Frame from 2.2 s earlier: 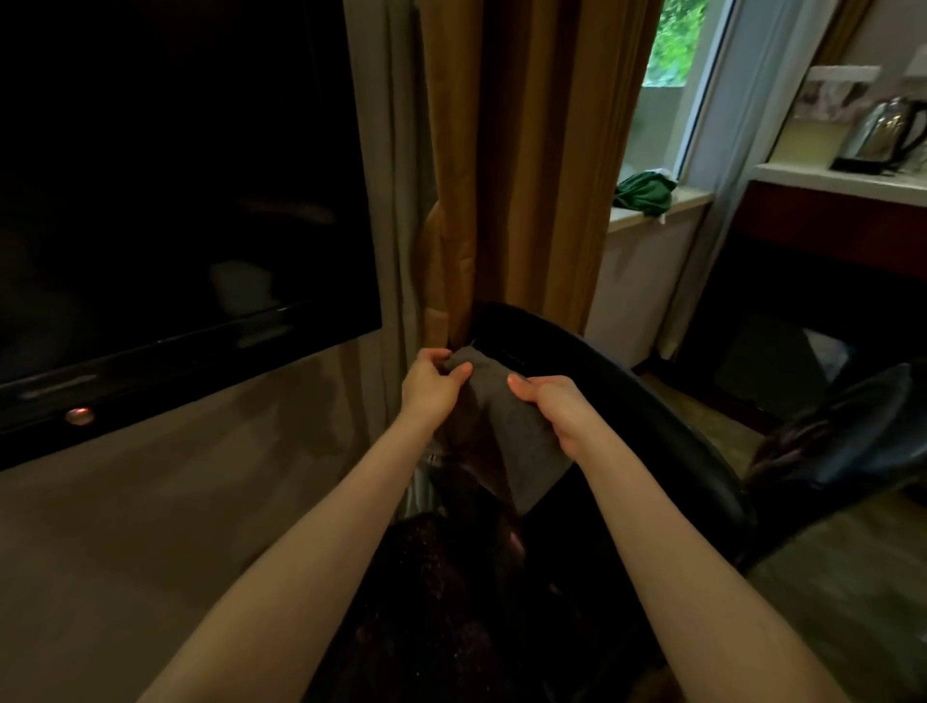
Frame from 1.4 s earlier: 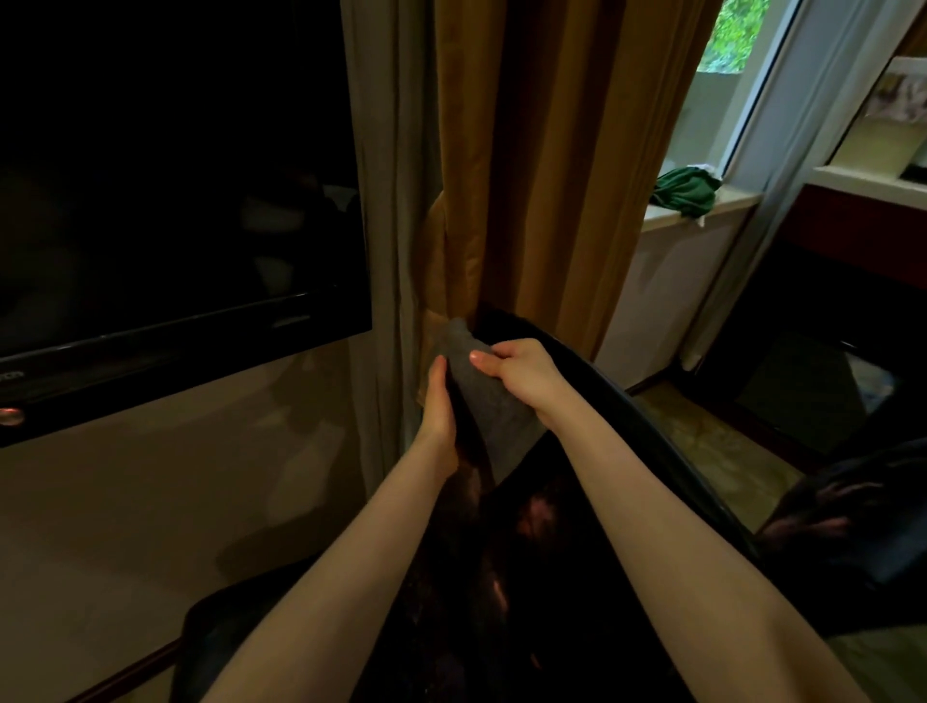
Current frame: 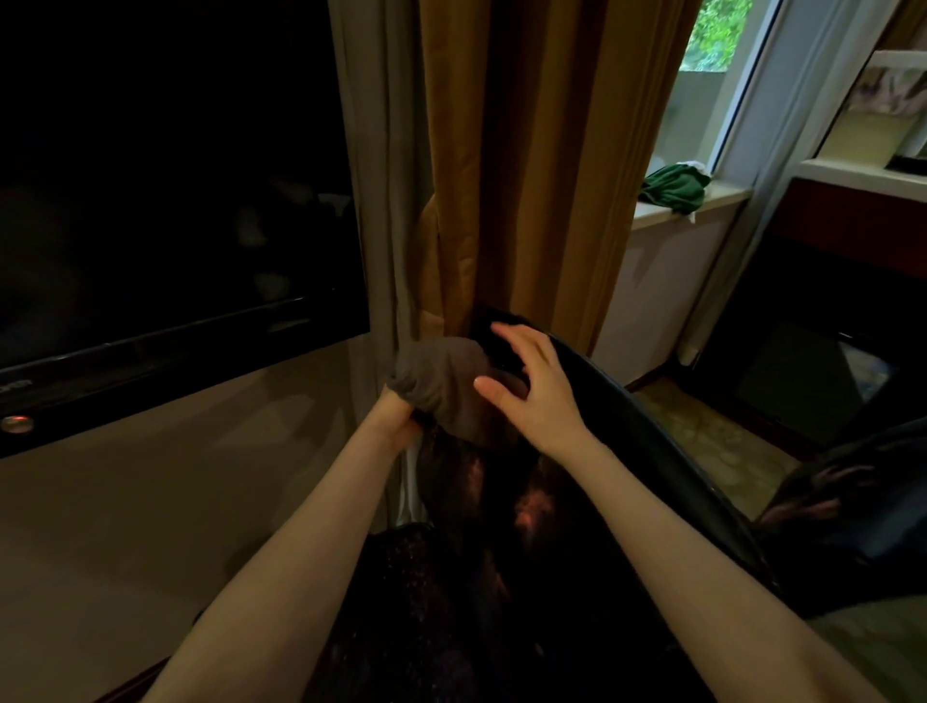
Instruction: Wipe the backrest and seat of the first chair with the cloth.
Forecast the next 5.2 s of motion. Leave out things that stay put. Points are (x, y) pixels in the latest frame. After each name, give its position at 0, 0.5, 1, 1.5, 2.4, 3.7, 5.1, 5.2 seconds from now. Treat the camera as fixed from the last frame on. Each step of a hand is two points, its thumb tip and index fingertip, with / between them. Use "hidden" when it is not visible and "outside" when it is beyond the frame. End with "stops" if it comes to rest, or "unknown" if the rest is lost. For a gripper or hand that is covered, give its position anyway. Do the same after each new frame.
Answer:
gray-brown cleaning cloth: (452, 388) (457, 403) (452, 385) (478, 362) (443, 392) (489, 352) (574, 367) (589, 384)
left hand: (421, 370)/(441, 373) (414, 362)/(447, 377) (455, 382)/(435, 362) (446, 364)/(476, 332) (423, 396)/(434, 371) (472, 370)/(475, 339) (560, 389)/(564, 344) (573, 408)/(579, 361)
right hand: (470, 378)/(486, 327) (467, 403)/(475, 390) (533, 347)/(533, 340) (542, 360)/(548, 322) (544, 363)/(549, 326) (538, 360)/(544, 321) (623, 382)/(608, 384) (626, 387)/(611, 385)

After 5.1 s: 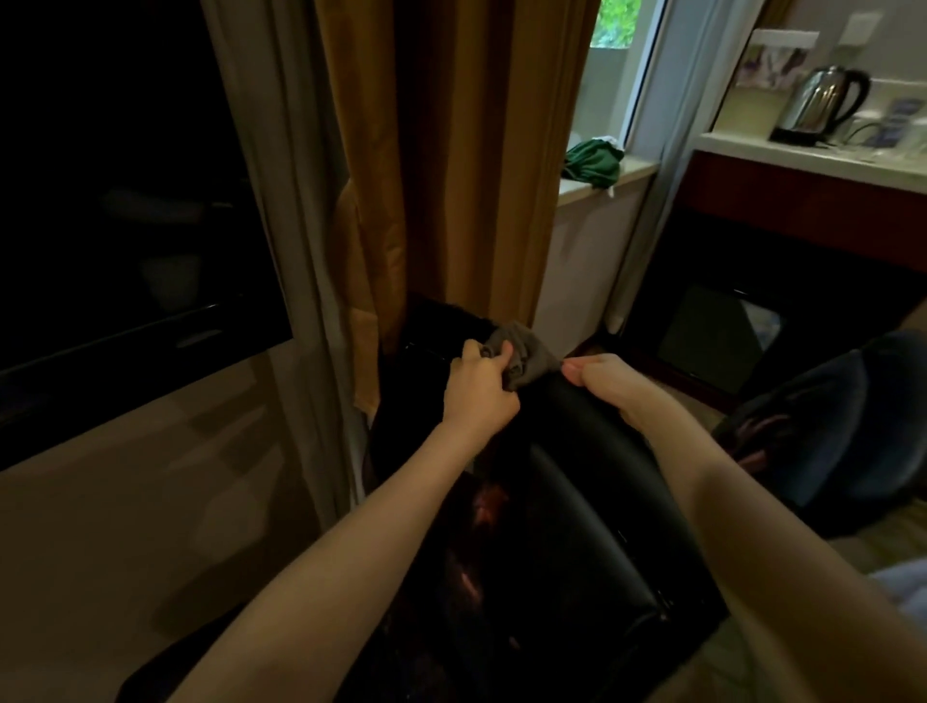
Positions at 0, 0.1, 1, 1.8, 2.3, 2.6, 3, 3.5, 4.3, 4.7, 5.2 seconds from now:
gray-brown cleaning cloth: (520, 358) (537, 374) (555, 462) (682, 620) (600, 518) (694, 489) (702, 579) (697, 654) outside (578, 583) (628, 564)
left hand: (508, 382)/(507, 334) (524, 401)/(524, 351) (551, 453)/(548, 413) (663, 666)/(665, 585) (596, 535)/(584, 458) (676, 520)/(671, 443) (687, 626)/(686, 543) (685, 700)/(671, 611) outside/(558, 685) (564, 621)/(557, 551) (632, 610)/(604, 545)
right hand: (570, 369)/(555, 371) (573, 373)/(558, 371) (685, 477)/(674, 478) (702, 473)/(687, 498) (727, 518)/(694, 505) (735, 539)/(709, 503) (746, 554)/(702, 505) (726, 551)/(705, 500) (649, 563)/(648, 530) (646, 549)/(637, 533) (674, 553)/(641, 533)

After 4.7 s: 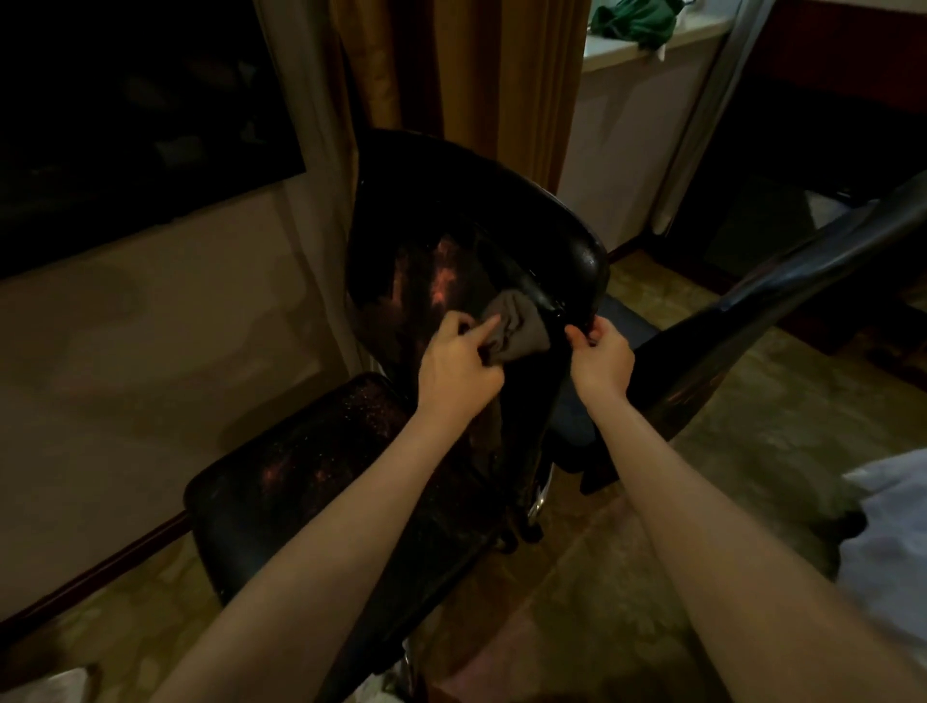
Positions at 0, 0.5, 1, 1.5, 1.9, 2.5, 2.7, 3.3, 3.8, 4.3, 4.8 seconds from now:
gray-brown cleaning cloth: (507, 333) (559, 335) (555, 344) (535, 272) (526, 278) (464, 397) (461, 358) (506, 237) (439, 339) (449, 199) (446, 209)
left hand: (492, 359)/(494, 311) (556, 368)/(541, 322) (557, 389)/(547, 350) (540, 288)/(528, 279) (538, 295)/(525, 291) (472, 397)/(452, 404) (466, 359)/(462, 371) (510, 240)/(504, 245) (443, 340)/(435, 350) (453, 205)/(449, 219) (447, 209)/(441, 220)
right hand: (575, 324)/(575, 318) (602, 331)/(578, 318) (577, 295)/(583, 330) (575, 298)/(580, 321) (578, 299)/(584, 318) (579, 305)/(585, 331) (571, 298)/(578, 319) (533, 221)/(529, 162) (527, 234)/(537, 168) (483, 198)/(487, 140) (484, 193)/(486, 145)

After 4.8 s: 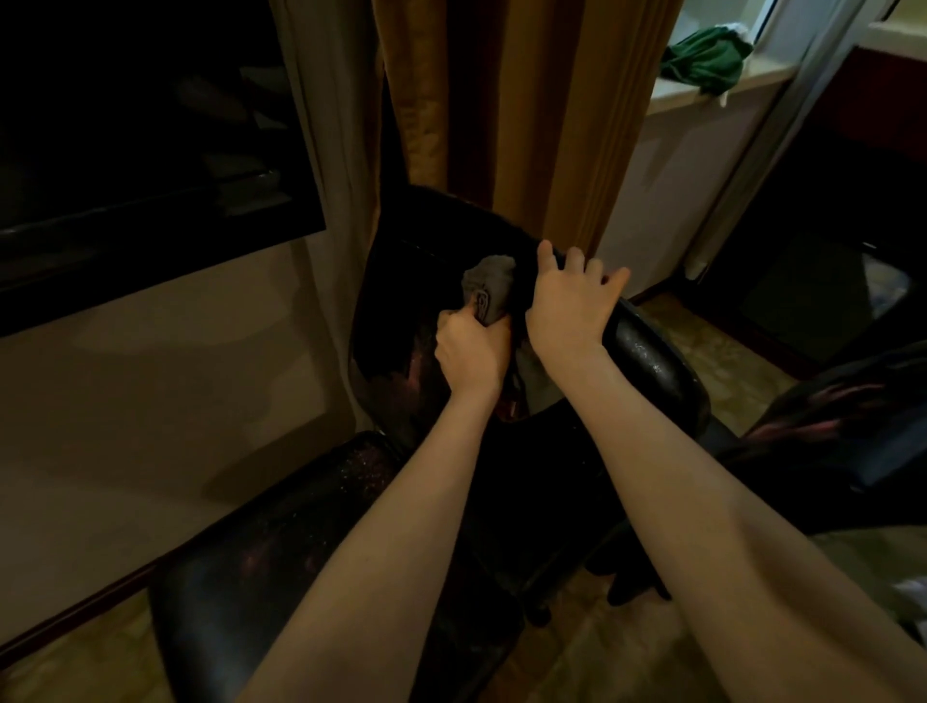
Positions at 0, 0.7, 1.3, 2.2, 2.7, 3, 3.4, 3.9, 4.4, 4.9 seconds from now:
gray-brown cleaning cloth: (494, 304) (426, 360) (400, 343) (399, 383) (405, 461) (449, 428) (454, 447) (403, 487) (409, 391) (566, 361)
left hand: (497, 308)/(486, 315) (432, 358)/(426, 369) (401, 342)/(396, 350) (402, 378)/(400, 389) (402, 459)/(399, 466) (442, 407)/(442, 406) (448, 432)/(439, 435) (404, 484)/(397, 490) (410, 379)/(404, 379) (568, 363)/(535, 335)
right hand: (544, 292)/(552, 234) (547, 310)/(560, 248) (463, 333)/(472, 269) (451, 340)/(471, 281) (451, 345)/(470, 285) (451, 346)/(470, 286) (456, 345)/(473, 287) (456, 348)/(473, 291) (447, 391)/(453, 329) (591, 425)/(590, 374)

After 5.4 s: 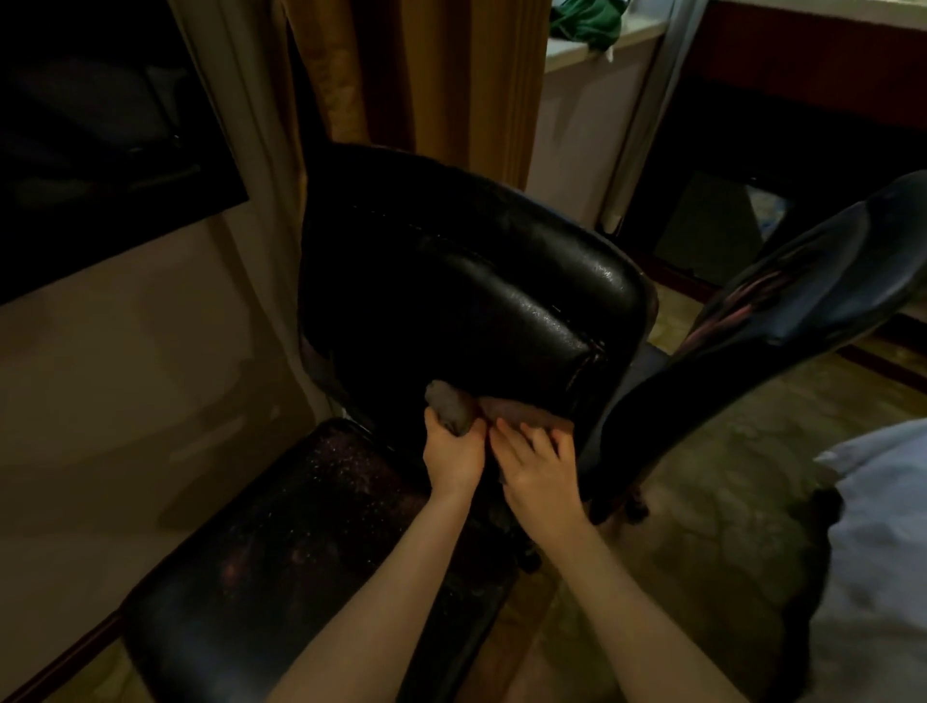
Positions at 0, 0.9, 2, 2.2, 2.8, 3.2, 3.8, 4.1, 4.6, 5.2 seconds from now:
gray-brown cleaning cloth: (485, 413) (605, 376) (577, 315) (543, 309) (537, 385) (541, 325) (563, 333) (523, 421) (522, 412) (511, 430)
left hand: (481, 416)/(448, 392) (618, 405)/(591, 387) (572, 316)/(562, 294) (515, 297)/(522, 285) (522, 319)/(514, 285) (498, 364)/(495, 342) (491, 396)/(490, 383) (477, 424)/(476, 415) (468, 448)/(470, 440) (465, 460)/(469, 440)
right hand: (509, 455)/(497, 428) (574, 436)/(585, 415) (535, 354)/(567, 320) (503, 347)/(540, 327) (520, 398)/(526, 396) (526, 357)/(549, 342) (538, 361)/(554, 344) (517, 445)/(522, 426) (508, 440)/(530, 405) (513, 451)/(525, 419)

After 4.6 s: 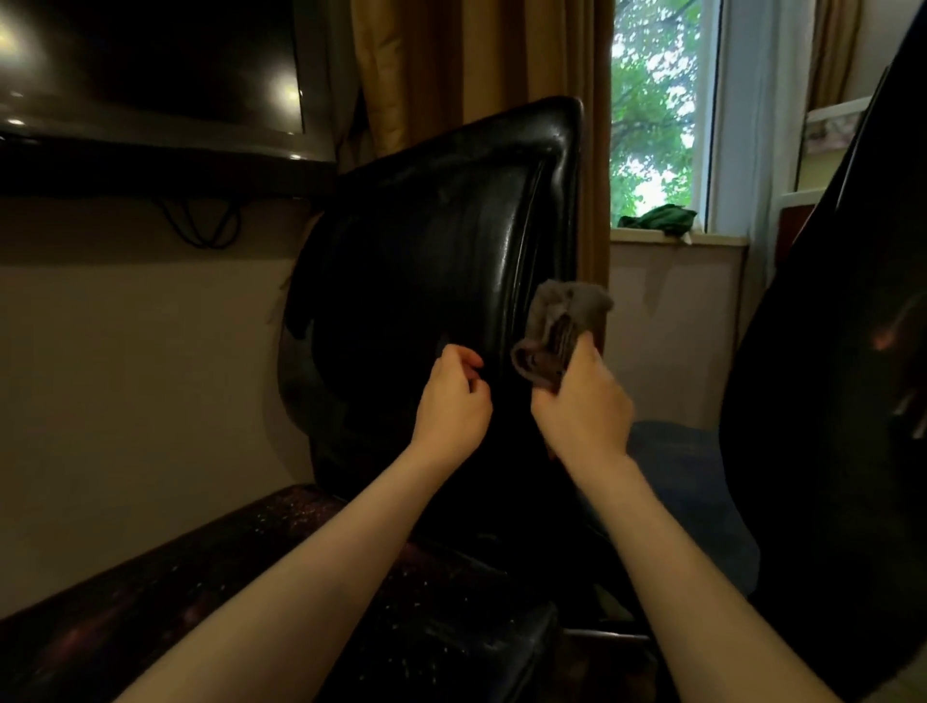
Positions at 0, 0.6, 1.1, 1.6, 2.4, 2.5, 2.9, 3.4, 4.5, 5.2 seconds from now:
gray-brown cleaning cloth: (559, 330) (537, 331) (455, 396) (467, 309) (472, 506) (481, 513) (449, 359) (494, 481) (404, 456) (314, 308)
left hand: (478, 375)/(482, 360) (472, 391)/(481, 362) (407, 363)/(413, 313) (427, 349)/(419, 290) (420, 531)/(429, 494) (435, 522)/(442, 489) (411, 388)/(421, 352) (448, 539)/(448, 500) (353, 480)/(375, 458) (263, 326)/(279, 307)
right hand: (542, 380)/(572, 330) (544, 377)/(557, 316) (492, 430)/(472, 378) (452, 343)/(453, 338) (498, 585)/(485, 545) (509, 595)/(493, 548) (484, 382)/(465, 341) (512, 524)/(485, 486) (408, 509)/(415, 484) (298, 337)/(323, 340)

